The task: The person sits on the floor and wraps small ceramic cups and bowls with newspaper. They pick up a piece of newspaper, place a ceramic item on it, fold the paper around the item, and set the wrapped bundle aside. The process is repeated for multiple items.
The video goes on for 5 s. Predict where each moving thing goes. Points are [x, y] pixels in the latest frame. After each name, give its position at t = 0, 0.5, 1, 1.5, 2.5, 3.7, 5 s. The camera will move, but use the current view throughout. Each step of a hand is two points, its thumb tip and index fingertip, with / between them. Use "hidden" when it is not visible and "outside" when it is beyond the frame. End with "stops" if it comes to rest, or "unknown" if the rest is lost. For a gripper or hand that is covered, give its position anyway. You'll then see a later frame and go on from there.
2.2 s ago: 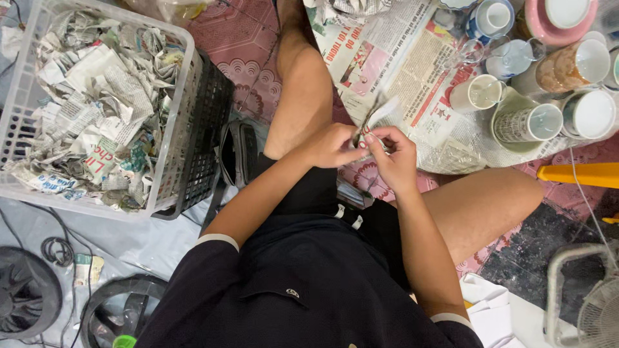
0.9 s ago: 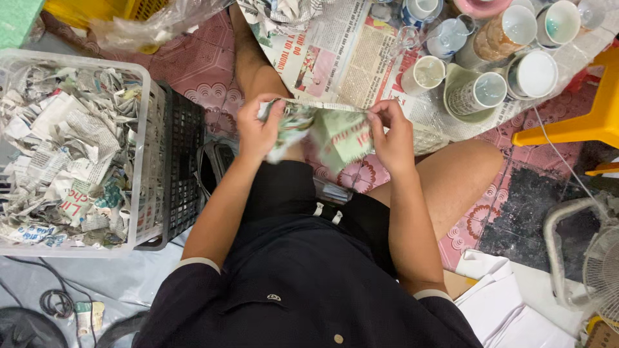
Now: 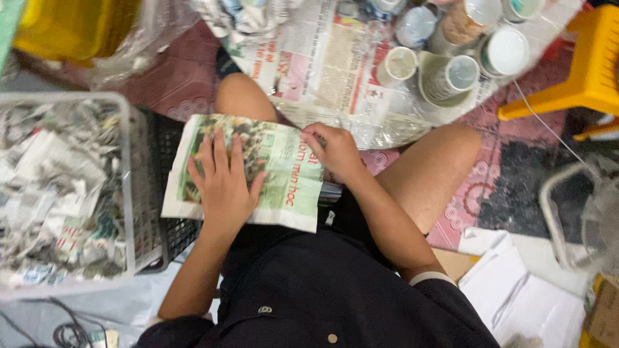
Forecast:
green printed newspaper sheet: [247, 172] [275, 170] [290, 165] [288, 145] [279, 152] [255, 157] [272, 176]
brown patterned ceramic cup: [472, 15] [472, 15] [472, 15] [509, 29] [378, 53] [251, 153] hidden
left hand: [265, 172]/[234, 137] [298, 170]/[289, 130] [301, 148]/[295, 109] [286, 141]/[282, 116] [292, 168]/[295, 156] [201, 130]/[194, 126] [266, 175]/[249, 151]
right hand: [304, 136]/[307, 133] [308, 160]/[312, 139] [467, 50]/[481, 45] [466, 50]/[472, 50] [358, 105]/[359, 91] [270, 193]/[273, 183] [276, 167]/[269, 160]

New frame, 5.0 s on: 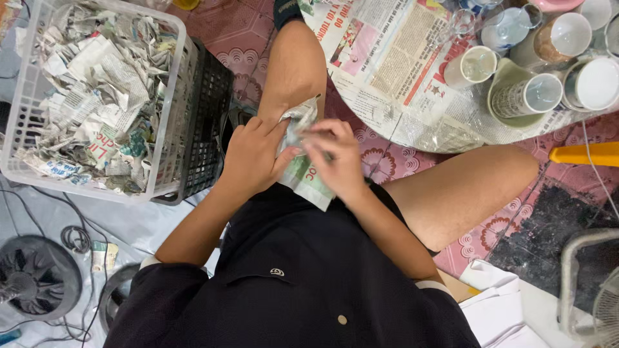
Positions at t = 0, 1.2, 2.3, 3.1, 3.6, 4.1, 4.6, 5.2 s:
green printed newspaper sheet: [303, 155] [290, 158] [285, 144] [302, 135] [310, 138] [345, 123] outside hidden
left hand: [297, 152]/[286, 123] [296, 135]/[303, 116] [293, 130]/[302, 117] [284, 161]/[295, 148] [292, 156]/[310, 143] [327, 157]/[339, 142] outside outside
right hand: [308, 147]/[303, 138] [288, 171]/[301, 135] [308, 163]/[292, 146] [308, 159]/[305, 150] [312, 163]/[314, 153] [354, 153]/[351, 142] [474, 64]/[515, 22] [424, 90]/[444, 55]

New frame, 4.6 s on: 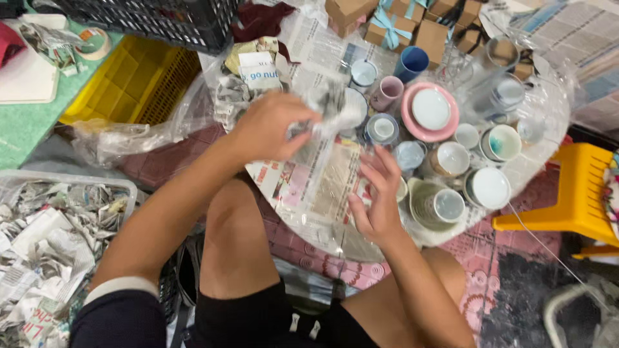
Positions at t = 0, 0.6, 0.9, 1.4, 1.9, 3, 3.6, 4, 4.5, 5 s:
black-and-white newspaper sheet: [48, 242] [48, 242] [48, 242] [48, 242] [48, 242] outside [127, 293] [222, 264] [274, 254] [209, 242]
left hand: [309, 137]/[319, 123] [318, 63]/[320, 57] [312, 61]/[317, 56] [132, 293]/[138, 286] [94, 325]/[93, 324] outside [65, 312]/[80, 304] [161, 291]/[149, 268] [242, 271]/[253, 254] [152, 233]/[166, 221]
right hand: [351, 190]/[363, 164] [326, 208]/[329, 182] [326, 210]/[329, 186] [253, 265]/[247, 266] [157, 321]/[150, 316] [196, 316]/[190, 314] [204, 307]/[197, 282] [236, 262]/[234, 240] [287, 275]/[279, 256] [270, 283]/[285, 266]

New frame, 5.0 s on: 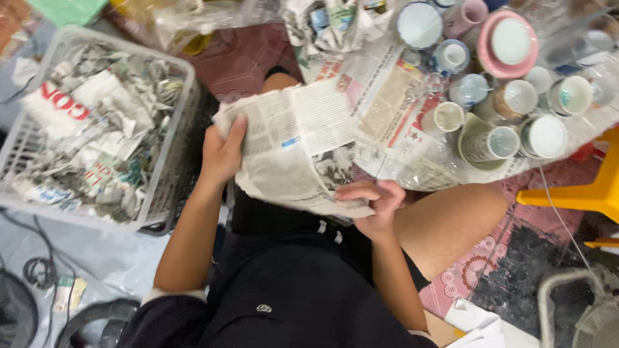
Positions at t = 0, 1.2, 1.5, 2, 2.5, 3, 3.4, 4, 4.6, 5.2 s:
black-and-white newspaper sheet: [290, 145] [299, 177] [269, 174] [292, 159] [309, 149] [323, 144] [318, 135] [295, 150] [281, 94] [286, 106]
small white ceramic saucer: [511, 41] [511, 41] [511, 41] [511, 41] [511, 41] [511, 41] [529, 74] [456, 56] [274, 111] [285, 118]
left hand: [241, 119]/[251, 114] [284, 184]/[270, 152] [260, 139]/[240, 102] [300, 168]/[298, 127] [319, 161]/[318, 121] [328, 150]/[333, 122] [322, 156]/[328, 131] [304, 153]/[308, 144] [288, 188]/[290, 160] [252, 78]/[256, 75]
right hand: [341, 199]/[365, 185] [307, 204]/[309, 186] [293, 219]/[301, 212] [315, 215]/[317, 190] [387, 174]/[391, 162] [496, 85]/[494, 81] [471, 99]/[489, 88] [451, 97]/[453, 85] [294, 142]/[289, 140] [306, 140]/[303, 146]

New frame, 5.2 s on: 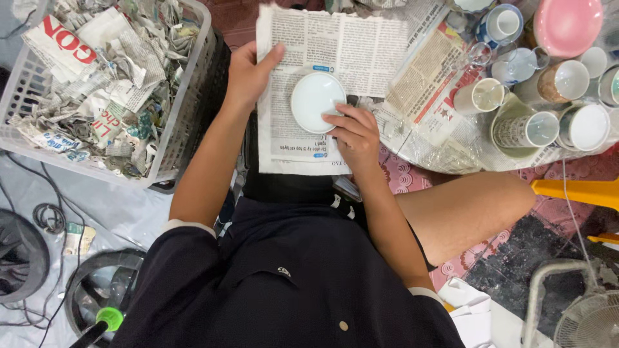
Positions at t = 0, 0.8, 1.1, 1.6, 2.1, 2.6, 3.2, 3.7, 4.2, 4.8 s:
black-and-white newspaper sheet: [319, 87] [322, 118] [323, 120] [300, 137] [282, 141] [280, 134] [291, 142] [279, 132] [276, 125] [280, 106]
small white ceramic saucer: [318, 102] [317, 114] [315, 114] hidden hidden hidden hidden hidden hidden hidden
left hand: [281, 49]/[284, 45] [302, 137]/[303, 121] [304, 138]/[302, 125] [288, 113]/[289, 105] [279, 103]/[278, 90] [270, 103]/[267, 88] [277, 119]/[275, 107] [277, 110]/[275, 97] [261, 109]/[267, 91] [259, 140]/[263, 123]
right hand: [335, 125]/[333, 132] [367, 107]/[382, 90] [368, 78]/[366, 62] [299, 153]/[299, 120] [280, 171]/[278, 136] [282, 171]/[276, 138] [315, 135]/[331, 104] [302, 129]/[302, 124] [289, 154]/[288, 121] [288, 128]/[286, 114]

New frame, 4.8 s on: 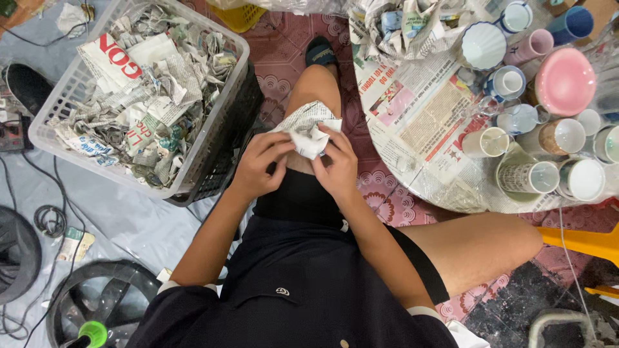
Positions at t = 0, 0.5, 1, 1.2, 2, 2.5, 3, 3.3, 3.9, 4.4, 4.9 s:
black-and-white newspaper sheet: [309, 130] [313, 124] [311, 121] [315, 124] [321, 123] [321, 125] [321, 128] [319, 128] [384, 126] [521, 61] [470, 8]
left hand: [285, 160]/[293, 145] [307, 160]/[312, 133] [307, 155]/[309, 133] [287, 148]/[284, 134] [300, 139]/[303, 123] [307, 158]/[311, 125] [299, 138]/[311, 130] [298, 139]/[308, 133] [378, 127]/[385, 109] [471, 90]/[486, 55] [478, 121]/[518, 102]
right hand: [314, 152]/[313, 138] [318, 146]/[318, 135] [318, 155]/[316, 131] [318, 156]/[317, 130] [319, 157]/[313, 133] [316, 159]/[318, 134] [325, 158]/[318, 136] [328, 153]/[315, 137] [396, 138]/[398, 131] [531, 77]/[523, 74] [476, 33]/[473, 16]

